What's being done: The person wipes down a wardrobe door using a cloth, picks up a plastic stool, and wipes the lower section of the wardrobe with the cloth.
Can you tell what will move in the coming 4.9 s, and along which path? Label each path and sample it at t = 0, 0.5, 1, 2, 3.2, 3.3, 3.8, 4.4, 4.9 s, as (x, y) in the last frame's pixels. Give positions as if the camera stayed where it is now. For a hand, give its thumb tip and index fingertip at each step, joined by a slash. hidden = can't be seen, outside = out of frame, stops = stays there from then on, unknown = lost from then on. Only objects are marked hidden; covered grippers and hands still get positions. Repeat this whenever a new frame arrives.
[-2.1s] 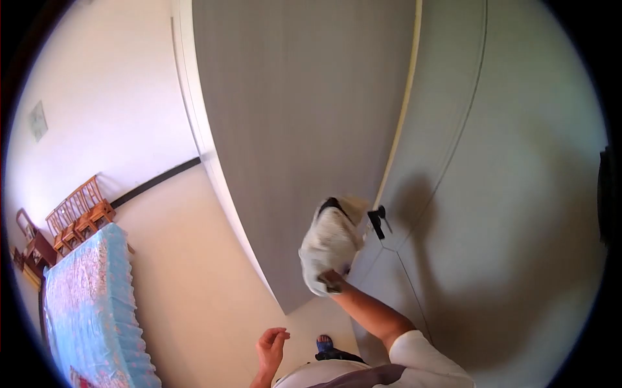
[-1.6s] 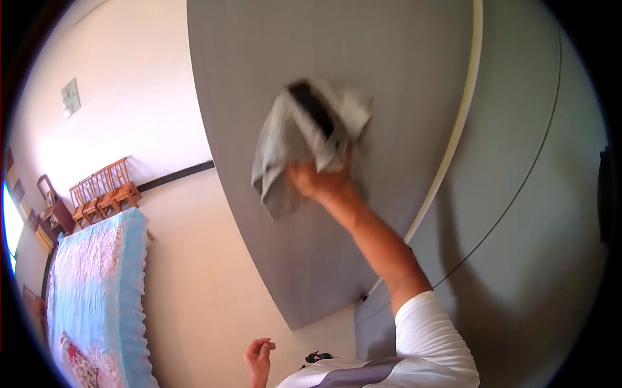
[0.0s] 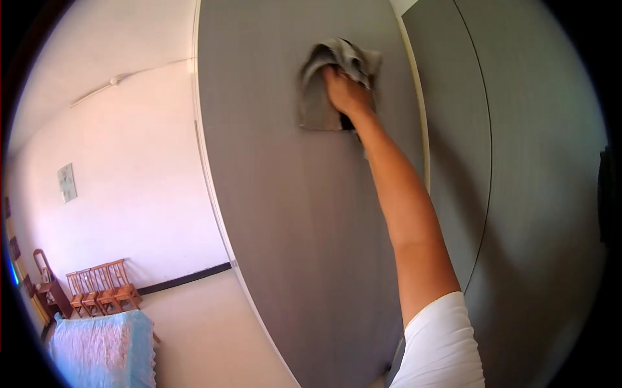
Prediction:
grey cloth with black stripe: hidden hidden hidden hidden (319, 274) (343, 261) (330, 325) (313, 329) (403, 259)

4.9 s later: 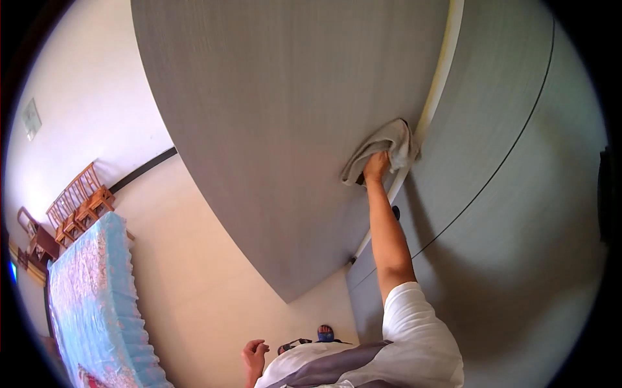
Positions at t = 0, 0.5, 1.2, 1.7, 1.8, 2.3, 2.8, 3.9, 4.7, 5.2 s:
grey cloth with black stripe: (383, 150) (336, 217) (259, 251) (371, 176) (369, 194) (279, 279) (323, 222) (263, 266) (354, 223) (280, 275)
left hand: (261, 346)/(264, 343) (264, 346)/(266, 343) (266, 343)/(268, 340) (265, 349)/(267, 346) (264, 351)/(266, 348) (270, 344)/(272, 342) (273, 344)/(275, 341) (266, 355)/(269, 353) (268, 357)/(269, 355) (275, 354)/(277, 353)
right hand: (365, 155)/(369, 149) (322, 213)/(328, 209) (254, 259)/(250, 242) (365, 166)/(371, 158) (372, 181)/(374, 177) (275, 254)/(272, 258) (311, 215)/(311, 205) (256, 267)/(250, 252) (355, 202)/(367, 200) (266, 262)/(267, 250)

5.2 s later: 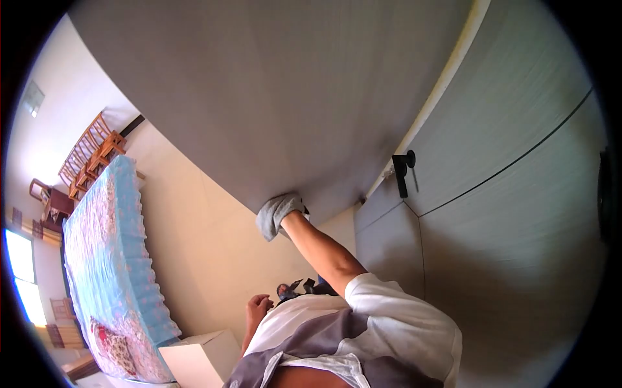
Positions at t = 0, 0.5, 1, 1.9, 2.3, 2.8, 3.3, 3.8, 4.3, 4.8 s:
grey cloth with black stripe: (279, 213) (298, 205) (250, 261) (267, 302) (287, 316) (302, 328) (272, 338) (225, 358) (200, 349) (168, 308)
left hand: (265, 298)/(268, 297) (263, 289)/(265, 286) (256, 257)/(271, 251) (293, 302)/(295, 298) (309, 319)/(309, 313) (307, 325)/(310, 324) (261, 323)/(270, 316) (229, 351)/(224, 346) (190, 334)/(193, 341) (170, 298)/(168, 296)
right hand: (265, 199)/(268, 186) (284, 208)/(281, 181) (266, 280)/(257, 272) (339, 330)/(339, 325) (389, 366)/(392, 360) (327, 361)/(327, 358) (338, 342)/(339, 340) (322, 327)/(321, 323) (309, 309)/(313, 307) (244, 280)/(245, 279)

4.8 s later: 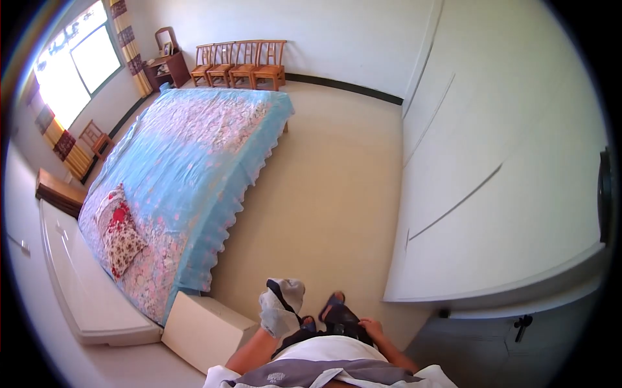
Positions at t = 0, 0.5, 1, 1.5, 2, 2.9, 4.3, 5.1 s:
grey cloth with black stripe: (281, 305) (286, 205) (267, 141) (287, 91) (299, 68) (281, 50) (217, 45) (187, 57)
left hand: (294, 298)/(293, 294) (308, 192)/(306, 190) (279, 133)/(279, 134) (299, 88)/(298, 88) (300, 63)/(300, 65) (280, 47)/(281, 47) (216, 44)/(215, 45) (184, 58)/(184, 58)
right hand: (361, 322)/(359, 321) (365, 250)/(365, 253) (331, 169)/(329, 171) (341, 152)/(341, 155) (336, 94)/(334, 95) (328, 83)/(328, 85) (254, 65)/(256, 67) (203, 67)/(204, 69)

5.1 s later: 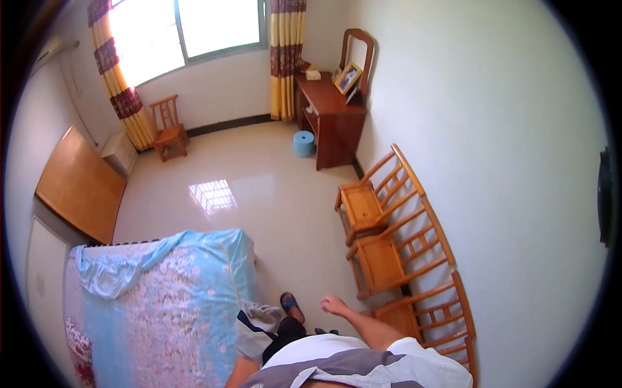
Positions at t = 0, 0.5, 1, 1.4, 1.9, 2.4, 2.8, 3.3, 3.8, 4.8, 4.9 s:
grey cloth with black stripe: (257, 327) (250, 223) (248, 175) (238, 174) (234, 132) (245, 120) (252, 116) (250, 124) (243, 111) (256, 134) (261, 140)
light blue plastic stool: (304, 144) (304, 144) (304, 144) (304, 144) (304, 144) (304, 144) (304, 144) (303, 141) (284, 135) (258, 132) (253, 136)
left hand: (255, 306)/(255, 308) (255, 204)/(253, 209) (254, 170)/(256, 169) (246, 169)/(246, 172) (243, 131)/(245, 130) (253, 121)/(253, 120) (256, 116)/(256, 118) (255, 125)/(255, 127) (250, 111)/(250, 112) (250, 128)/(249, 131) (254, 135)/(252, 138)
right hand: (321, 304)/(320, 306) (333, 281)/(334, 283) (321, 189)/(322, 193) (296, 155)/(294, 158) (297, 139)/(296, 142) (296, 125)/(295, 128) (298, 132)/(298, 134) (299, 138)/(299, 139) (281, 134)/(281, 134) (253, 129)/(253, 131) (248, 136)/(248, 138)

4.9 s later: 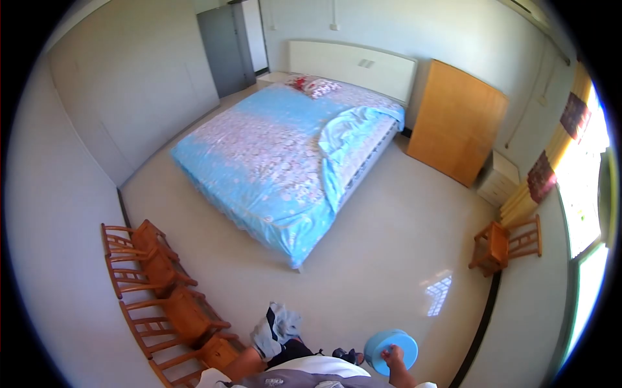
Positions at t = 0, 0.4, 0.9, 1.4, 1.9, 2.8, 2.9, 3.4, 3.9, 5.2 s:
grey cloth with black stripe: (275, 329) (202, 295) (169, 253) (167, 252) (140, 206) (129, 177) (128, 174) (122, 154) (135, 147) (183, 82)
light blue plastic stool: (391, 352) (308, 276) (211, 206) (179, 177) (157, 149) (138, 134) (136, 133) (142, 120) (155, 106) (207, 81)
left hand: (298, 330)/(298, 326) (224, 292)/(223, 290) (183, 245)/(183, 243) (177, 245)/(176, 246) (147, 202)/(147, 202) (135, 172)/(135, 173) (132, 170)/(132, 171) (127, 151)/(126, 151) (138, 147)/(139, 145) (184, 82)/(185, 82)
right hand: (391, 345)/(390, 344) (305, 277)/(306, 277) (212, 207)/(212, 207) (177, 175)/(176, 176) (157, 147)/(156, 147) (138, 131)/(137, 132) (135, 129)/(134, 130) (141, 118)/(141, 118) (153, 104)/(153, 104) (205, 78)/(206, 79)

